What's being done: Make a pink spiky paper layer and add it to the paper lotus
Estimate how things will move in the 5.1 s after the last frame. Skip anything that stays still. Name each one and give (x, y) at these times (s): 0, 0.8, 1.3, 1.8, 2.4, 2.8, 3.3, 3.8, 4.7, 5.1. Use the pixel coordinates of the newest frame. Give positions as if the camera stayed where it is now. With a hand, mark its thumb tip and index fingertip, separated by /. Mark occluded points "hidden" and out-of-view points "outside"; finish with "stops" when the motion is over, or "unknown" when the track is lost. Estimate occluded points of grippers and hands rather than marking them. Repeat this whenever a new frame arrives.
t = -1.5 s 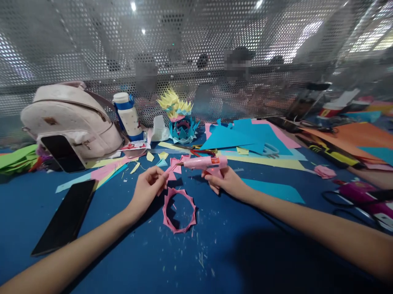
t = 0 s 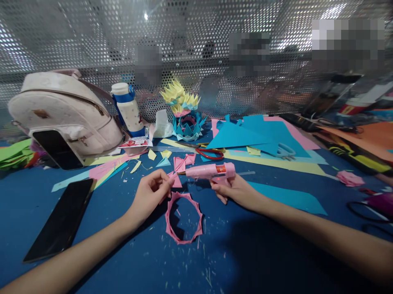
pink hot glue gun: (215, 171) (213, 173) (213, 174) (213, 175) (211, 176) (211, 174) (215, 175) (213, 175) (208, 175) (211, 175)
folded pink paper triangle: (176, 171) (174, 173) (173, 173) (170, 175) (169, 176) stops
right hand: (209, 186)/(218, 194) (208, 187)/(217, 195) (208, 187)/(216, 196) (207, 188)/(216, 197) (207, 190)/(212, 196) (207, 186)/(214, 196) (209, 185)/(211, 190) unknown

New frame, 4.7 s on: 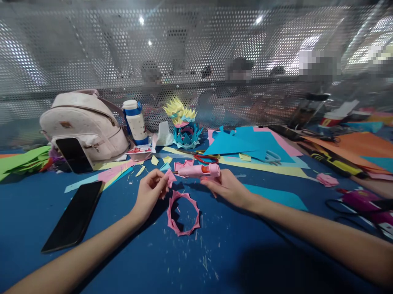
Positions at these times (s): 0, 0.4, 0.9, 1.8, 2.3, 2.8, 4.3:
right hand: (200, 180)/(210, 191) (202, 181)/(215, 194) (201, 182)/(214, 198) (201, 182)/(217, 197) (201, 182)/(216, 196) stops

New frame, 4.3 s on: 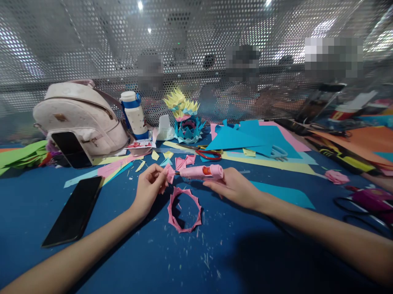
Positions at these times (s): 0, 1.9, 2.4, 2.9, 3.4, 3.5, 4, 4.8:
pink hot glue gun: (204, 172) hidden hidden (257, 161) stops
folded pink paper triangle: (170, 174) (169, 175) (177, 180) (173, 185) (198, 195) (196, 203) (190, 214) (189, 191)
left hand: (169, 169)/(165, 178) (169, 170)/(165, 178) (179, 180)/(176, 184) (172, 187)/(167, 187) (168, 224)/(176, 207) (168, 230)/(175, 219) (174, 220)/(177, 224) (178, 210)/(177, 214)

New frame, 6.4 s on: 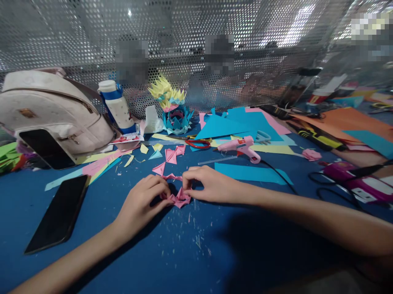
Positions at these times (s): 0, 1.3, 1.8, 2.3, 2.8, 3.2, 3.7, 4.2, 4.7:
pink spiky paper ring: (177, 190) (175, 191) (176, 191) (176, 191) (176, 192) (175, 192) (176, 187) (173, 207) (174, 209)
folded pink paper triangle: (182, 195) (182, 197) (181, 198) (181, 198) (182, 199) (181, 199) (176, 178) (174, 186) (174, 186)
left hand: (173, 199)/(169, 200) (171, 196)/(168, 198) (171, 196)/(169, 198) (171, 196)/(168, 199) (171, 196)/(168, 198) (170, 193)/(168, 197) (165, 190)/(166, 167) (160, 189)/(174, 184) (163, 190)/(176, 184)
right hand: (189, 192)/(187, 196) (187, 196)/(185, 198) (182, 196)/(177, 200) (183, 195)/(180, 201) (184, 196)/(180, 202) (181, 203)/(179, 203) (182, 182)/(183, 185) (183, 187)/(183, 192) (185, 188)/(183, 194)

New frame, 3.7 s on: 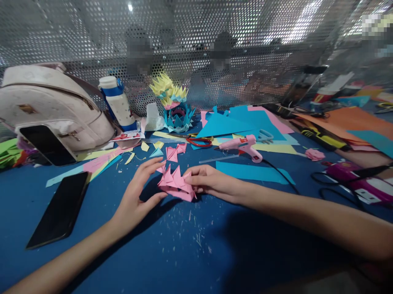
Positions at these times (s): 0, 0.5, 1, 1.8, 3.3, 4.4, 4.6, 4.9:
pink spiky paper ring: (177, 185) (173, 204) (174, 205) (175, 203) (172, 206) (174, 204) (172, 204) (174, 200)
folded pink paper triangle: (177, 176) (175, 184) (176, 184) (176, 182) (175, 183) (177, 190) (177, 189) (178, 184)
left hand: (166, 188)/(167, 165) (161, 187)/(175, 182) (164, 188)/(178, 182) (164, 187)/(178, 179) (162, 187)/(174, 183) (160, 193)/(173, 192) (161, 191)/(174, 191) (160, 188)/(175, 183)
right hand: (183, 180)/(185, 183) (185, 185)/(184, 190) (187, 186)/(184, 192) (187, 184)/(186, 190) (186, 187)/(183, 192) (184, 191)/(182, 194) (182, 199)/(179, 199) (182, 195)/(179, 195)

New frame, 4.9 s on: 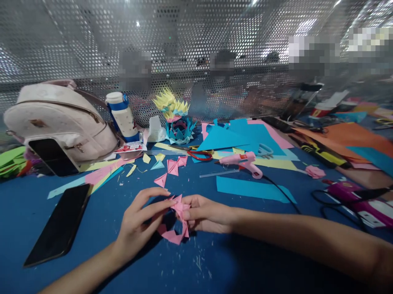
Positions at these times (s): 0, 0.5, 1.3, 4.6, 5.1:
pink spiky paper ring: (174, 220) (178, 221) (183, 233) (180, 214) (182, 214)
folded pink paper triangle: (178, 203) (183, 204) (184, 211) hidden hidden
left hand: (160, 207)/(175, 203) (162, 211)/(176, 207) (163, 217)/(166, 210) unknown
right hand: (182, 216)/(179, 214) (186, 221)/(182, 216) (187, 225)/(189, 222) (190, 208)/(185, 220) (189, 201)/(186, 211)

